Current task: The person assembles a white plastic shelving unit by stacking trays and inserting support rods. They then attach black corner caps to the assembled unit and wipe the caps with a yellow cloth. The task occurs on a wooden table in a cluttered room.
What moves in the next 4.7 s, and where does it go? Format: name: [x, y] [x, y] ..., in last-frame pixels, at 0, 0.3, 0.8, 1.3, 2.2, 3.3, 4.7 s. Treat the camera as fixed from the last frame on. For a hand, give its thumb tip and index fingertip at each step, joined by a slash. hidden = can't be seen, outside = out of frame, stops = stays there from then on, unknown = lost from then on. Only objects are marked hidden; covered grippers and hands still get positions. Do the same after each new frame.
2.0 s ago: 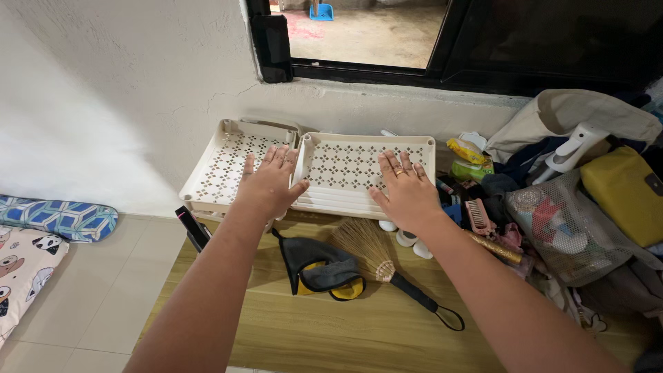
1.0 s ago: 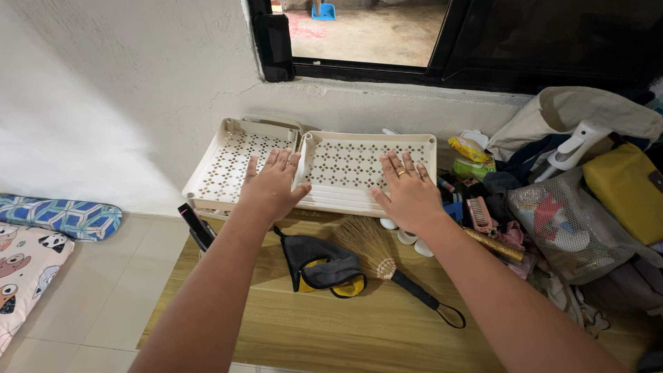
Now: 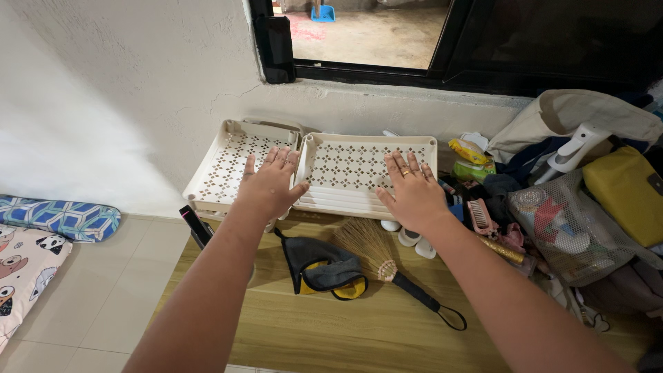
white perforated plastic tray: [237, 165] [237, 165] [237, 165] [237, 165] [237, 165] [244, 154] [252, 155]
white perforated tray with rods: [366, 173] [366, 173] [366, 173] [366, 173] [366, 173] [375, 180] [376, 154]
left hand: [305, 185]/[295, 152] [304, 185]/[293, 151] [302, 185]/[290, 152] [300, 184]/[290, 154] [287, 217]/[286, 201] [264, 200]/[268, 200] [268, 206]/[271, 202]
right hand: [379, 189]/[391, 155] [380, 189]/[391, 154] [379, 190]/[390, 155] [378, 189]/[384, 154] [345, 215]/[339, 204] [361, 226]/[351, 204] [374, 196]/[360, 184]

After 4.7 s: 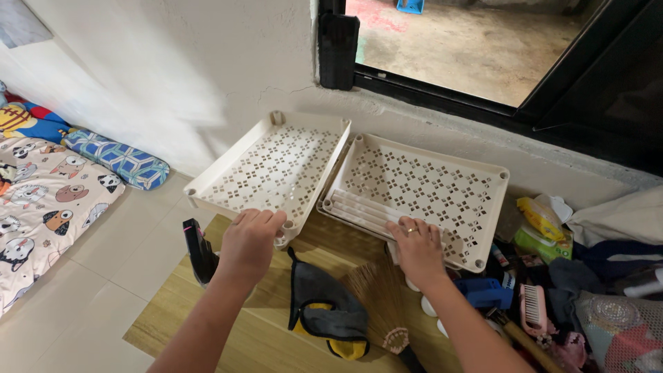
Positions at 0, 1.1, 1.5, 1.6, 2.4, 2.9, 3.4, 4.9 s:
white perforated plastic tray: [273, 171] [274, 176] [274, 175] [273, 174] [283, 176] [281, 184] [278, 180] [253, 209]
white perforated tray with rods: [416, 199] [420, 188] [418, 194] [417, 195] [418, 207] [412, 207] [418, 206] [303, 173]
left hand: [274, 230]/[279, 227] [278, 229]/[282, 223] [277, 229]/[281, 224] [274, 230]/[282, 223] [279, 244]/[285, 241] [290, 242]/[294, 238] [292, 248]/[297, 232] [303, 253]/[296, 239]
right hand: [401, 242]/[390, 225] [418, 238]/[395, 220] [413, 244]/[390, 222] [409, 243]/[388, 222] [383, 257]/[384, 232] [466, 234]/[467, 232] [495, 220]/[486, 227] [355, 193]/[350, 198]

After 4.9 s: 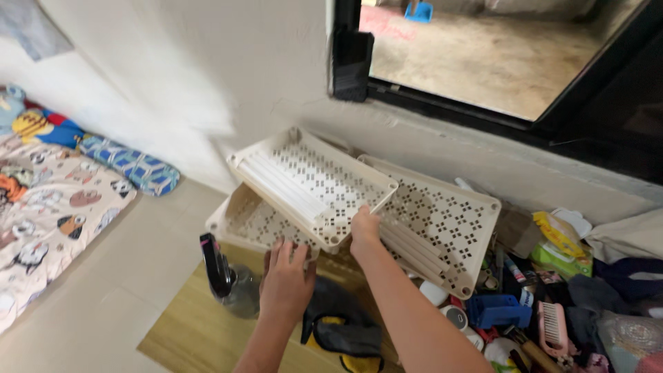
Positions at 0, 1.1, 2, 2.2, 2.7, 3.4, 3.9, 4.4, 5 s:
white perforated tray with rods: [313, 184] [308, 168] stops
white perforated plastic tray: [435, 223] [422, 235] [409, 299] [396, 313] [397, 339] [387, 336] stops
bunch of white support rods: [414, 249] [407, 254] [383, 326] [379, 335] [352, 339] [434, 234] [387, 237] [399, 232] [385, 238]
bunch of black caster wheels: hidden [359, 248] [343, 352] [337, 365] [321, 372] [319, 355] [317, 349] stops
left hand: [313, 266]/[306, 251] [309, 267]/[306, 255] [312, 308]/[300, 282] [307, 312]/[298, 289] [304, 314]/[305, 288] [311, 295]/[308, 271] [312, 288]/[310, 271] stops
right hand: [364, 205]/[359, 210] [497, 253]/[498, 265] [504, 307]/[505, 309] [459, 325]/[483, 288] outside/[389, 337] [454, 270]/[461, 250] [398, 259]/[399, 240] [407, 257]/[420, 232] [399, 260]/[401, 227]

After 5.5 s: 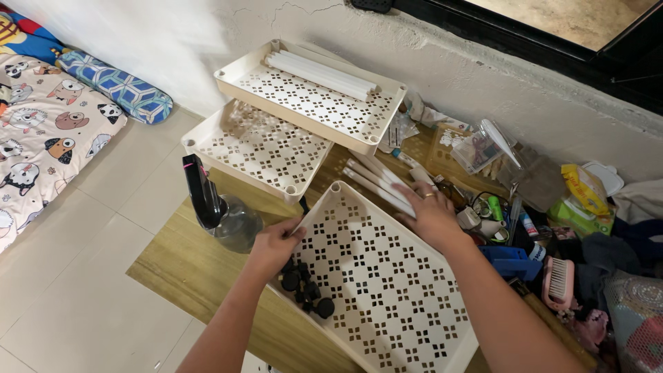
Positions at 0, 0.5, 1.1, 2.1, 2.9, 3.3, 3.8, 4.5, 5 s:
white perforated plastic tray: [378, 282] [391, 280] [393, 286] [351, 281] [348, 282] [338, 290] [313, 295] [128, 335] [34, 357]
bunch of white support rods: [383, 184] [394, 197] stops
bunch of black caster wheels: [305, 287] [295, 273] [321, 284] [418, 191] hidden hidden hidden [434, 208] [434, 208]
single black caster wheel: hidden hidden hidden hidden [418, 168] [382, 173] [365, 179] [243, 233] [187, 236]
left hand: [304, 228]/[298, 218] [305, 227]/[303, 219] [312, 227]/[312, 217] [289, 228]/[287, 213] [277, 230]/[282, 208] [264, 222]/[274, 192] [237, 221]/[229, 219] [20, 283]/[28, 260] outside
right hand: [399, 218]/[394, 187] [301, 289]/[303, 255] [317, 292]/[299, 265] [413, 200]/[414, 178] [421, 179]/[417, 170] [377, 193]/[369, 169] [332, 188]/[364, 168] [235, 234]/[245, 252] [170, 258]/[191, 257]

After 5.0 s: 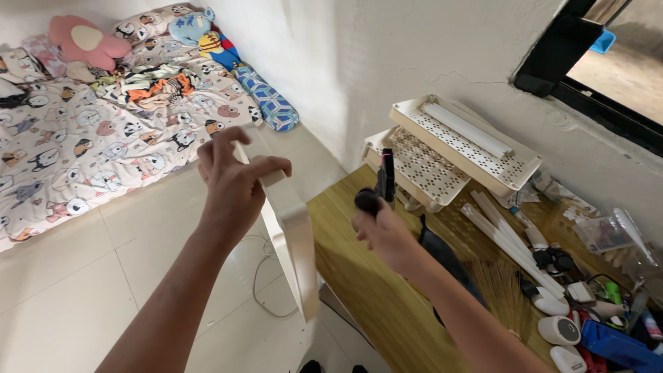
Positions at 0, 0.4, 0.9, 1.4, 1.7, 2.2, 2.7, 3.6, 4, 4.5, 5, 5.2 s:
white perforated plastic tray: [288, 236] [251, 222] [236, 215] [225, 211] [231, 212] [252, 202] [253, 228] [283, 268] [355, 305] [373, 314] [373, 307] [375, 306]
single black caster wheel: [368, 201] [300, 262] [386, 302] hidden hidden hidden [336, 221] [312, 174] [354, 222] [370, 242] [373, 229] [372, 230]
gray and yellow cloth: [451, 264] [451, 264] [413, 283] [329, 229] [356, 239] [442, 255] [448, 241] stops
small straw hand broom: [504, 311] [504, 311] [504, 311] [370, 267] [395, 284] [470, 318] hidden hidden hidden [445, 283] stops
left hand: [253, 182]/[285, 172] [233, 206]/[255, 186] [221, 219]/[240, 194] [219, 236]/[234, 196] [230, 230]/[244, 202] [258, 208]/[266, 188] [250, 200]/[239, 179] [206, 226]/[229, 203] [305, 256]/[304, 244] [330, 267]/[328, 245] [346, 260]/[345, 237] [348, 264]/[348, 245]
right hand: [357, 211]/[360, 218] [291, 287]/[301, 248] [403, 310]/[387, 275] [313, 246]/[312, 212] [344, 258]/[342, 247] [430, 270]/[426, 257] [341, 233]/[339, 228] [308, 192]/[306, 178] [351, 231]/[354, 219] [367, 251]/[374, 248] [369, 236]/[368, 228] [370, 228]/[367, 224]

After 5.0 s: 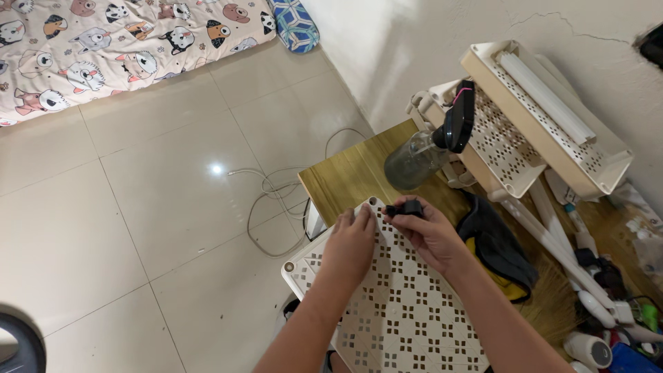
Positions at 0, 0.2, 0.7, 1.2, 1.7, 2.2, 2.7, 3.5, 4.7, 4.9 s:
single black caster wheel: [407, 209] [405, 209] [383, 198] [376, 200] [374, 203] [384, 195] [384, 198] [375, 198] stops
left hand: [365, 236]/[369, 210] [365, 241]/[370, 219] [377, 218]/[368, 214] [372, 208]/[369, 204] [372, 204]/[368, 201] [373, 205]/[368, 206] [373, 207]/[368, 207] [368, 205]/[365, 202] [361, 200]/[366, 197] [359, 195]/[363, 193]
right hand: [401, 216]/[400, 206] [403, 206]/[399, 200] [378, 203]/[379, 189] [381, 207]/[377, 198] [378, 207]/[373, 194] [381, 202]/[386, 192] [384, 205]/[381, 192] [377, 204]/[376, 194] [379, 210]/[380, 193] [375, 211]/[376, 191]

